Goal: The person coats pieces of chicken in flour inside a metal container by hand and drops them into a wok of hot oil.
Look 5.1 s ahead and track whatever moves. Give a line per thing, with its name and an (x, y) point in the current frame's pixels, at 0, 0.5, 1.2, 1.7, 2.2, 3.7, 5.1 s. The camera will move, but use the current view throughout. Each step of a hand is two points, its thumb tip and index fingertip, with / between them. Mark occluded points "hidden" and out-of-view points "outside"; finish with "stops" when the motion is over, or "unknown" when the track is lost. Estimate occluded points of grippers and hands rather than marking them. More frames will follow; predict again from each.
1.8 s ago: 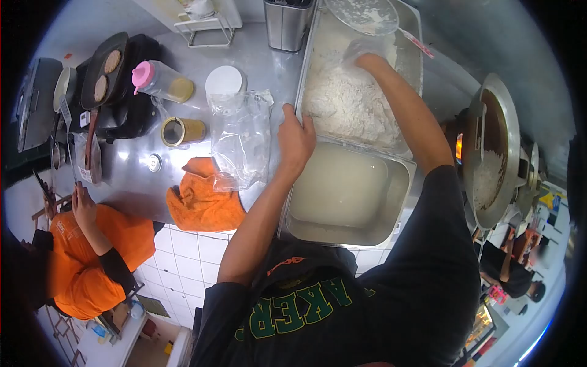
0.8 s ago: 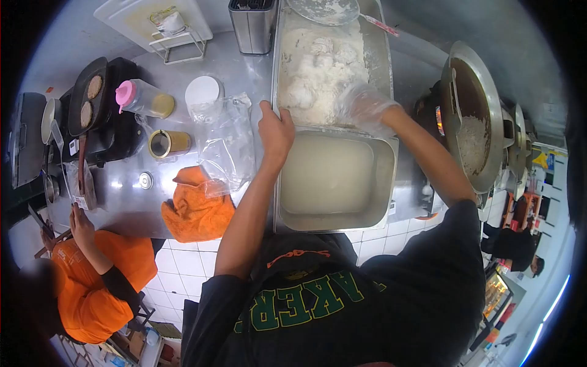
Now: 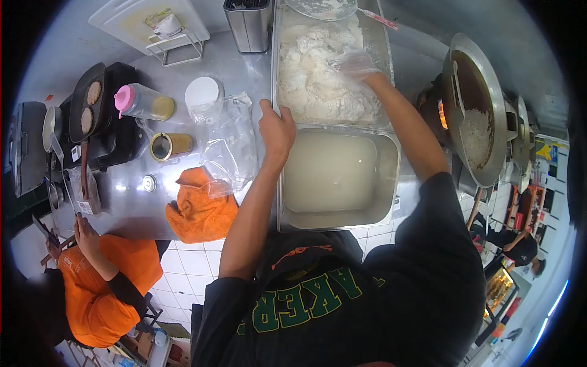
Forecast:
right hand: (339, 72)/(334, 64) (319, 76)/(320, 75) (316, 80)/(319, 73) (330, 91)/(324, 82) (332, 63)/(328, 58) (306, 82)/(304, 81) (300, 105)/(290, 103)

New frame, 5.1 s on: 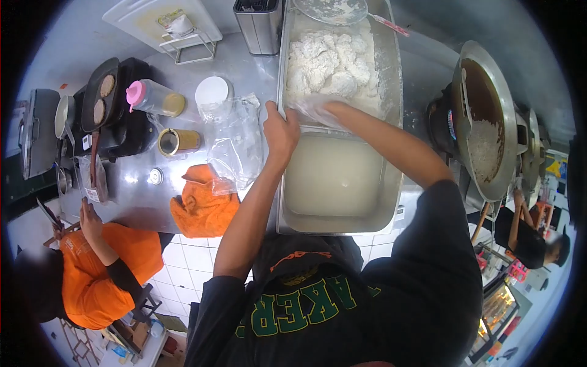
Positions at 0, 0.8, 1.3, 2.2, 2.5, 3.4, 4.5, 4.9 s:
right hand: (307, 109)/(297, 106) (300, 114)/(302, 108) (324, 92)/(324, 89) (320, 106)/(316, 93) (313, 74)/(313, 58) (298, 63)/(301, 56) (338, 60)/(336, 63) (350, 76)/(347, 76)

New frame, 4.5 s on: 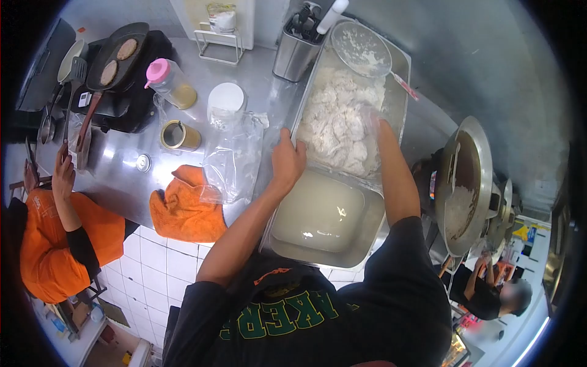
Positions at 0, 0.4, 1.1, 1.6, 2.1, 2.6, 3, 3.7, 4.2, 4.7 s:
right hand: (352, 106)/(348, 108) (357, 124)/(353, 122) (357, 100)/(359, 90) (350, 108)/(350, 107) (356, 69)/(357, 66) (336, 97)/(331, 94) (358, 103)/(357, 101) (343, 112)/(337, 109) (329, 155)/(325, 153) (331, 134)/(331, 129)

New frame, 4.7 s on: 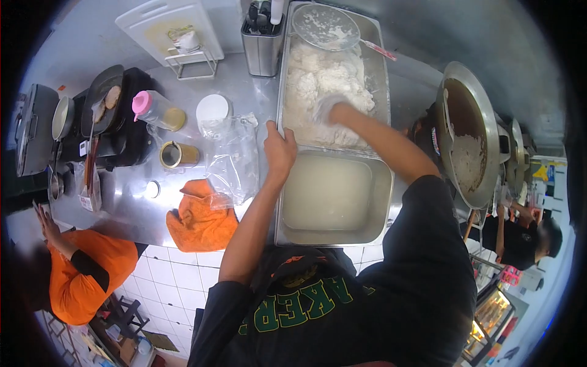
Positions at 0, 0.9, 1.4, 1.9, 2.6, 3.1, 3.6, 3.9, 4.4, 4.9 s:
right hand: (317, 115)/(318, 111) (332, 98)/(327, 89) (330, 103)/(327, 97) (345, 94)/(344, 92) (341, 94)/(338, 90) (321, 126)/(316, 126) (325, 105)/(326, 97) (324, 123)/(324, 110) (319, 130)/(320, 122) (332, 111)/(332, 94)

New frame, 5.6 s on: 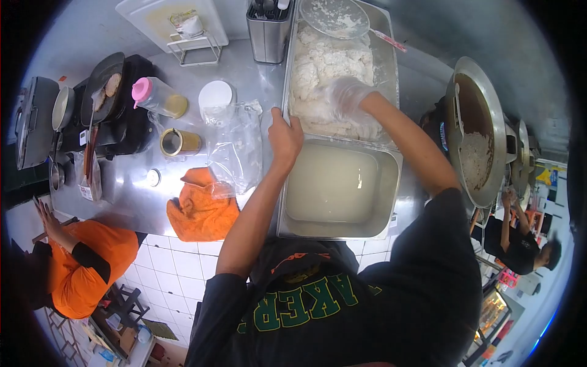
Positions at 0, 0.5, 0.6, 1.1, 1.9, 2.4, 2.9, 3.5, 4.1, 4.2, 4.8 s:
flour-coated chicken piece: hidden hidden hidden hidden hidden hidden hidden (350, 64) (341, 70) (362, 64) (372, 86)
left hand: (292, 116)/(282, 114) (293, 118)/(283, 114) (293, 117)/(282, 111) (296, 112)/(282, 113) (299, 114)/(284, 115) (317, 86)/(305, 71) (222, 206)/(204, 199) (209, 207)/(197, 205) (208, 207)/(196, 205) (209, 207)/(197, 205) (213, 206)/(201, 208)
right hand: (333, 113)/(327, 104) (304, 124)/(303, 118) (303, 125)/(304, 119) (304, 123)/(303, 115) (305, 119)/(301, 108) (348, 96)/(342, 73) (345, 86)/(346, 81) (340, 72)/(341, 69) (339, 77)/(338, 72) (351, 69)/(349, 65) (378, 96)/(379, 92)

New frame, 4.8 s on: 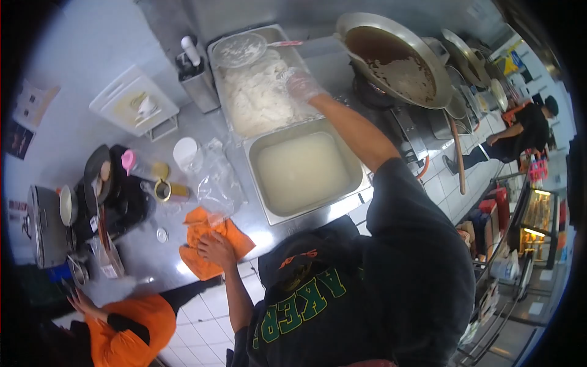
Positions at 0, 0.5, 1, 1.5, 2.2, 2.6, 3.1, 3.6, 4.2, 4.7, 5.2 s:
flour-coated chicken piece: (290, 83) (385, 41) (404, 77) stops
flour-coated chicken piece: hidden hidden hidden hidden (252, 111) (252, 104) (275, 77) (287, 92) (298, 68) (393, 46) (391, 65)
right hand: (289, 83)/(290, 81) (392, 33)/(386, 28) (407, 65)/(408, 59) (304, 71)/(302, 68) (248, 120)/(246, 113) (250, 108)/(251, 108) (270, 76)/(269, 72) (283, 99)/(287, 93) (287, 62)/(286, 56) (402, 24)/(401, 21) (390, 34)/(392, 29)

